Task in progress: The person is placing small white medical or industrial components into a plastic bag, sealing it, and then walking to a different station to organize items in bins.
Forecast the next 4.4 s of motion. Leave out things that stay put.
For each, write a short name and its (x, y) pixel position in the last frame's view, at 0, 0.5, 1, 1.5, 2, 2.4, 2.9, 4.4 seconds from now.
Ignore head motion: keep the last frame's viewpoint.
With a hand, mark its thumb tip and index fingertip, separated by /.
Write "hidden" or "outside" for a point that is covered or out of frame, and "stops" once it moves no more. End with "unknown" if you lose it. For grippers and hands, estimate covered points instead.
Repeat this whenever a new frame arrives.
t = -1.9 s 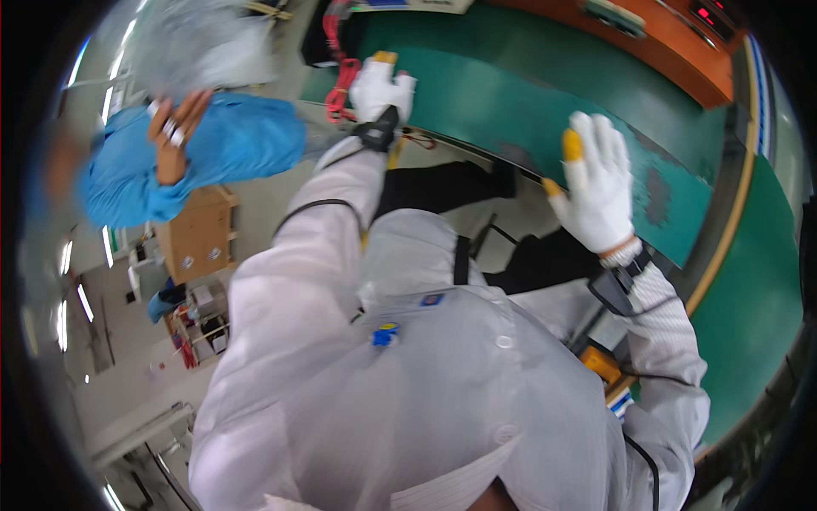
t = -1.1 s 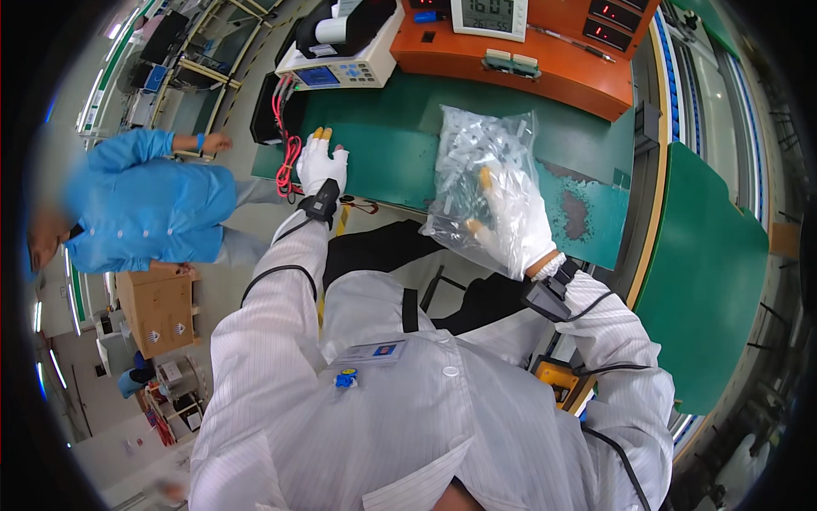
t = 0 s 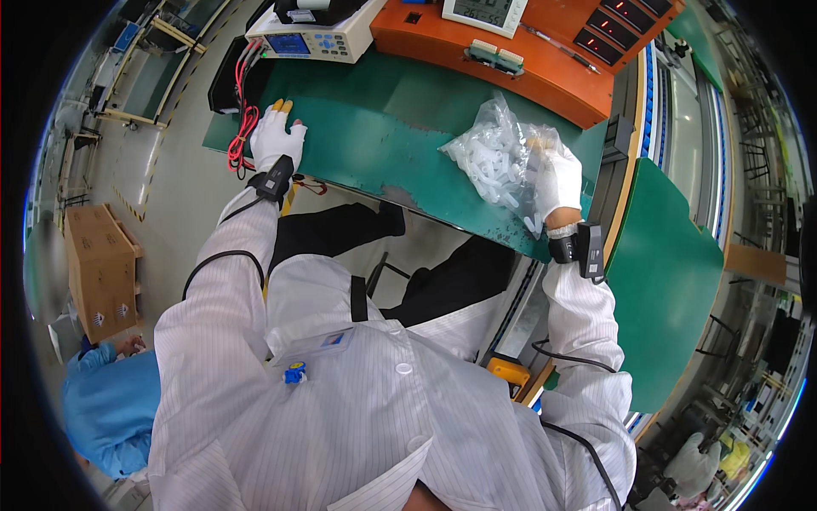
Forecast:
clear plastic bag of small white parts: (503, 158) (477, 149) (494, 147) (509, 149) (516, 157) (494, 156) (495, 169) (609, 186)
right hand: (540, 152)/(531, 137) (554, 147)/(573, 119) (510, 156)/(521, 150) (510, 165)/(525, 166) (517, 158)/(537, 172) (485, 179)/(505, 178) (480, 179)/(494, 144) (620, 150)/(609, 133)

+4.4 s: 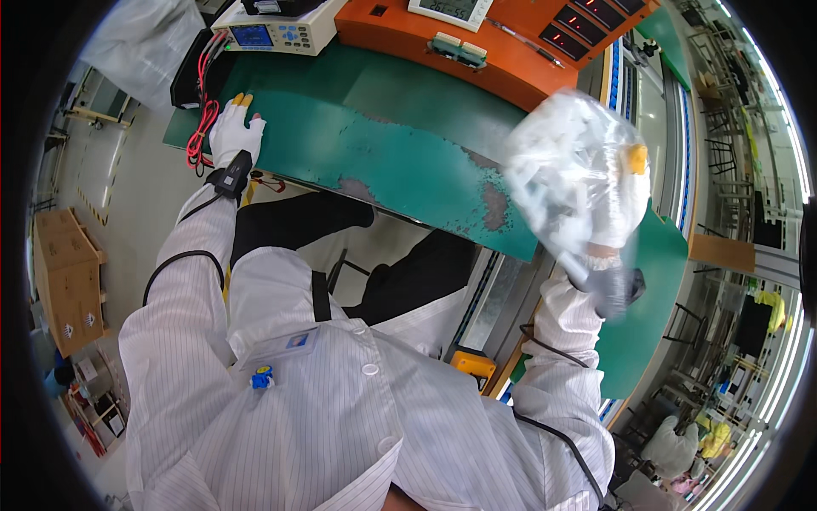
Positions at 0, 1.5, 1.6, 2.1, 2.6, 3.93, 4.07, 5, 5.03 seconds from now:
clear plastic bag of small white parts: (573, 179) (575, 147) (573, 120) (467, 131) (466, 112) (466, 146) (481, 142) (502, 156) (502, 157)
right hand: (586, 143)/(575, 126) (578, 149)/(562, 124) (562, 150)/(554, 118) (574, 130)/(543, 109) (479, 161)/(484, 136) (513, 139)/(511, 131) (522, 135)/(519, 127) (547, 139)/(552, 128) (547, 140)/(552, 130)

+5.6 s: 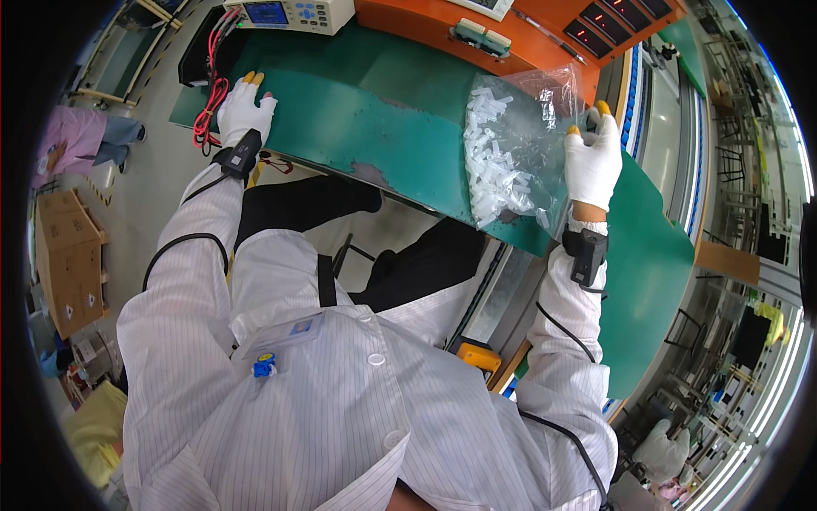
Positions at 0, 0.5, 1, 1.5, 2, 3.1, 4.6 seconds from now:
clear plastic bag of small white parts: (518, 148) (500, 144) (500, 125) (501, 167) (372, 202) (347, 316) (343, 278)
left hand: (267, 94)/(257, 75) (268, 96)/(257, 77) (274, 97)/(264, 77) (280, 98)/(270, 77) (371, 264)/(388, 237) (370, 322)/(390, 302) (355, 293)/(368, 263)
right hand: (567, 130)/(592, 106) (479, 198)/(484, 140) (470, 172)/(477, 142) (506, 160)/(512, 147) (337, 256)/(336, 216) (339, 313)/(347, 248) (338, 297)/(352, 282)

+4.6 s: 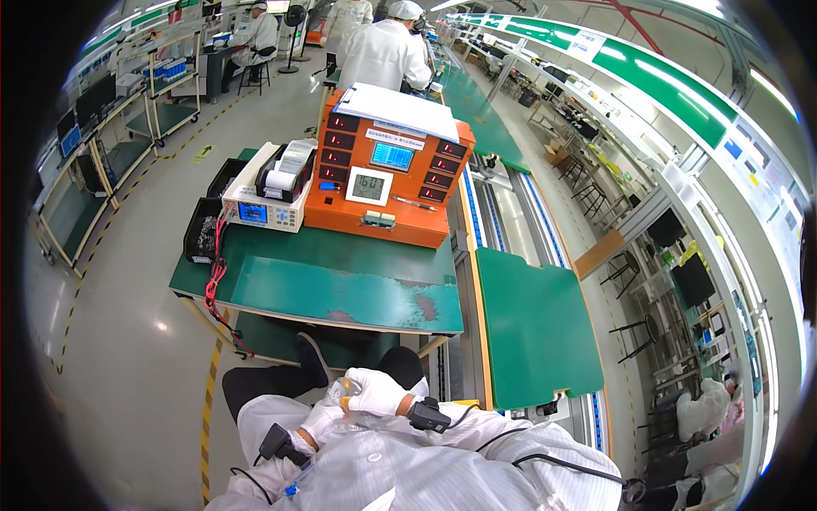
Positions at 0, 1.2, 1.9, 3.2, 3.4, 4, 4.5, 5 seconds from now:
clear plastic bag of small white parts: (342, 396) (351, 395) (347, 383) (406, 372) (391, 370) (374, 340) (363, 270) (357, 282)
left hand: (352, 410)/(353, 388) (357, 408)/(357, 400) (339, 367)/(368, 373) (358, 366)/(366, 352) (339, 357)/(341, 347) (319, 342)/(309, 306) (315, 272)/(316, 266) (304, 290)/(303, 283)
right hand: (347, 401)/(352, 389) (353, 397)/(360, 382) (378, 372)/(404, 342) (457, 397)/(459, 396) (440, 376)/(443, 373) (415, 321)/(421, 320) (406, 289)/(405, 286) (399, 322)/(397, 293)

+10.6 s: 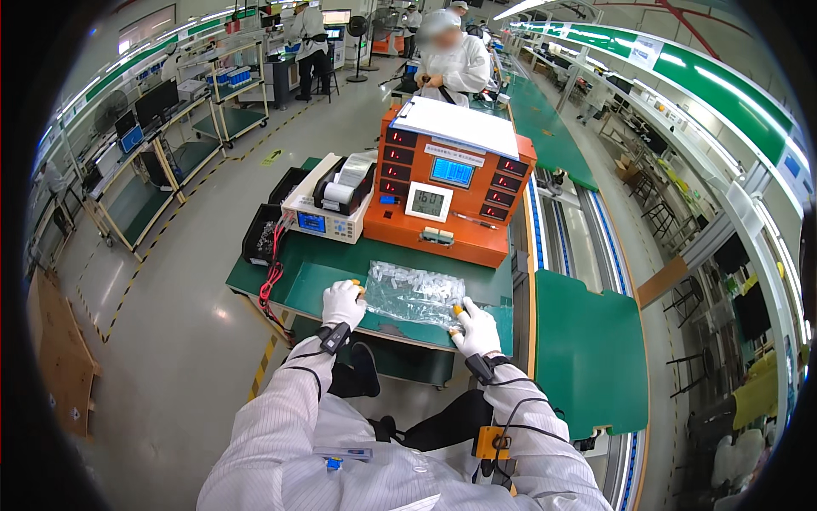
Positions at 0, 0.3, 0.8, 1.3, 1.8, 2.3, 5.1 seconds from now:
clear plastic bag of small white parts: (414, 294) (413, 292) (415, 292) (422, 297) (414, 288) (421, 290) (397, 332)
left hand: (361, 299)/(361, 292) (362, 298)/(360, 289) (364, 301)/(360, 291) (376, 302)/(377, 294) (370, 297)/(370, 292) (374, 295)/(373, 292) (312, 314)/(331, 308)
right hand: (454, 331)/(460, 312) (454, 330)/(459, 310) (457, 329)/(461, 307) (464, 329)/(463, 310) (461, 327)/(463, 304) (469, 325)/(468, 305) (503, 327)/(504, 308)

